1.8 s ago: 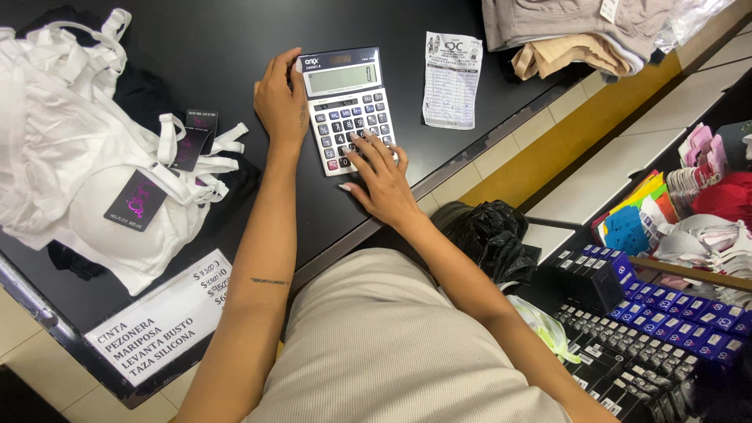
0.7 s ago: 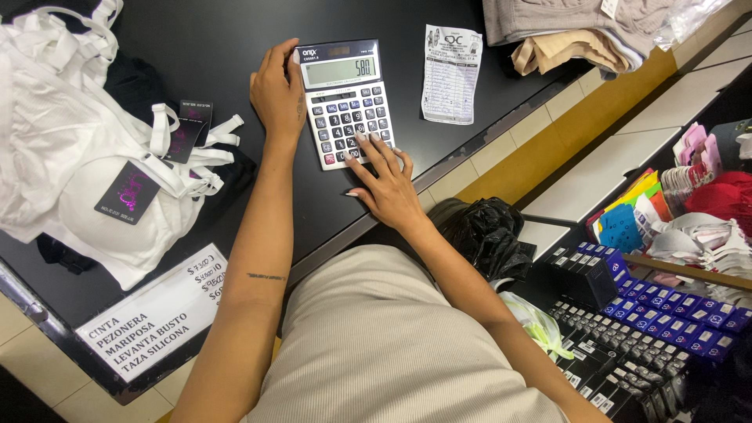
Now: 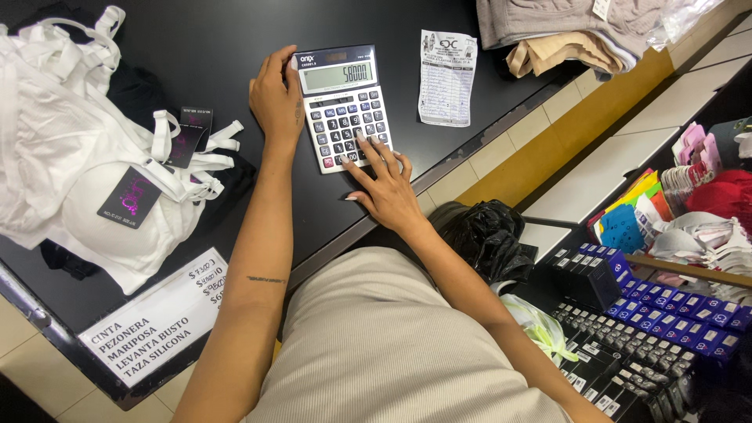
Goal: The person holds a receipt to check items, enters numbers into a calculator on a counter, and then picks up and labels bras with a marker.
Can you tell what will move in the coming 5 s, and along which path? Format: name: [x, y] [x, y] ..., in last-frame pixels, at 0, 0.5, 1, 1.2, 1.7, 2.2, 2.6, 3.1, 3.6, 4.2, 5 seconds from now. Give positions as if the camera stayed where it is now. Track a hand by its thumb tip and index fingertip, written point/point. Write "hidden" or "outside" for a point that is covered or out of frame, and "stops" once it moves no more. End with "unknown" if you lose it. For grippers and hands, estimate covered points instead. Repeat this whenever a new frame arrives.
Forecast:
right hand: [347, 198]/[345, 166] [356, 182]/[372, 143] [353, 180]/[358, 142] [353, 179]/[356, 143] [357, 181]/[360, 146] [359, 176]/[362, 142] [360, 175]/[364, 142] [359, 174]/[365, 140] [358, 175]/[365, 141] [316, 285]/[317, 239] [414, 170]/[423, 144]

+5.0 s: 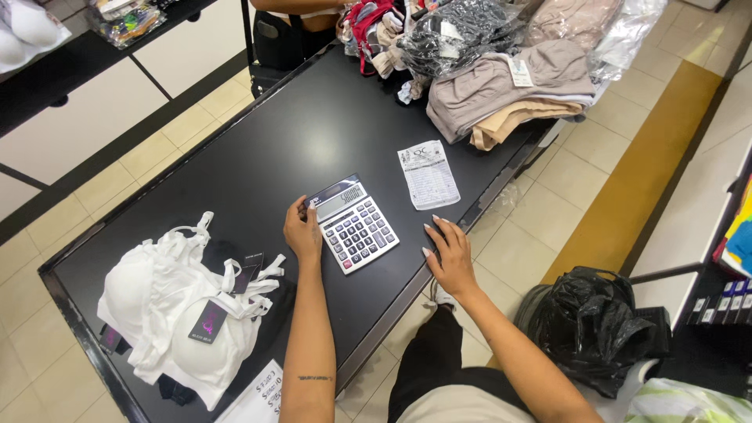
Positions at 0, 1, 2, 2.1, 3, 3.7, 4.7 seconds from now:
right hand: [423, 252]/[423, 230] [425, 254]/[423, 232] [415, 228]/[423, 191] [417, 229]/[421, 198] [417, 228]/[420, 197] [416, 227]/[416, 202] [428, 207]/[466, 167]

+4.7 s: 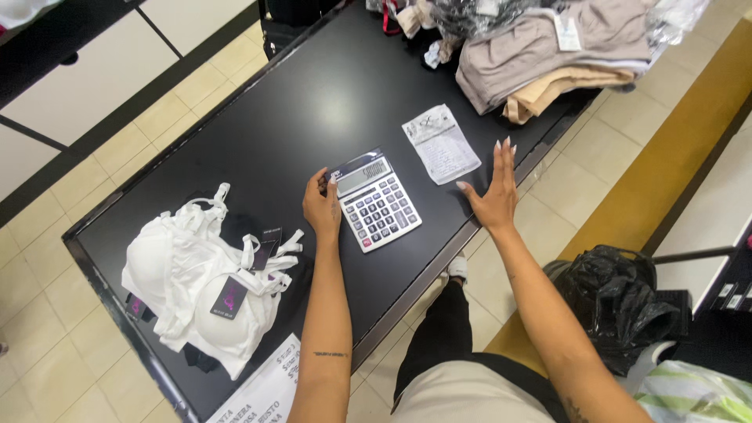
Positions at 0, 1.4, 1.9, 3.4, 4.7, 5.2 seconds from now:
right hand: [454, 184]/[498, 142] [380, 285]/[375, 253] [381, 297]/[381, 253] [474, 243]/[513, 214] unknown

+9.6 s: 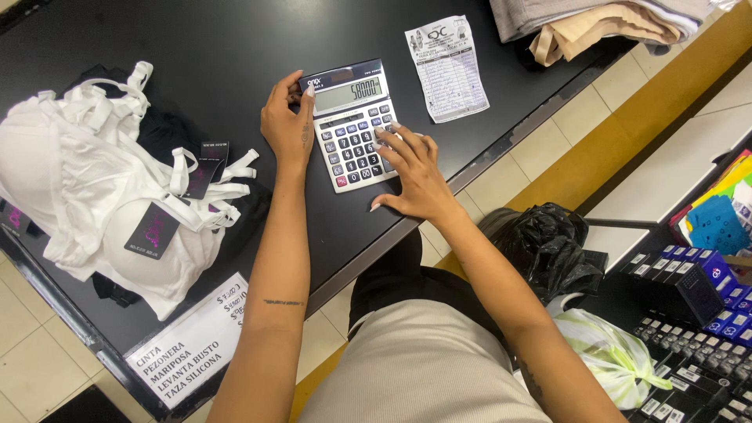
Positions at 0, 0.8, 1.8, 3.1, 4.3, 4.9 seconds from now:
right hand: [367, 211]/[376, 152] [379, 215]/[387, 159] [356, 232]/[358, 184] [380, 203]/[402, 157] [382, 199]/[396, 155] [371, 208]/[366, 175]

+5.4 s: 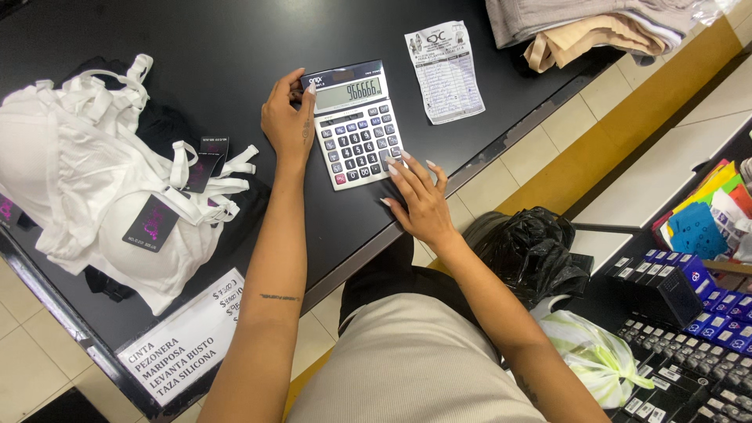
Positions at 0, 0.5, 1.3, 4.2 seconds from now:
right hand: [385, 200]/[390, 175] [358, 208]/[359, 171] [362, 201]/[373, 148] [608, 137]/[658, 38]

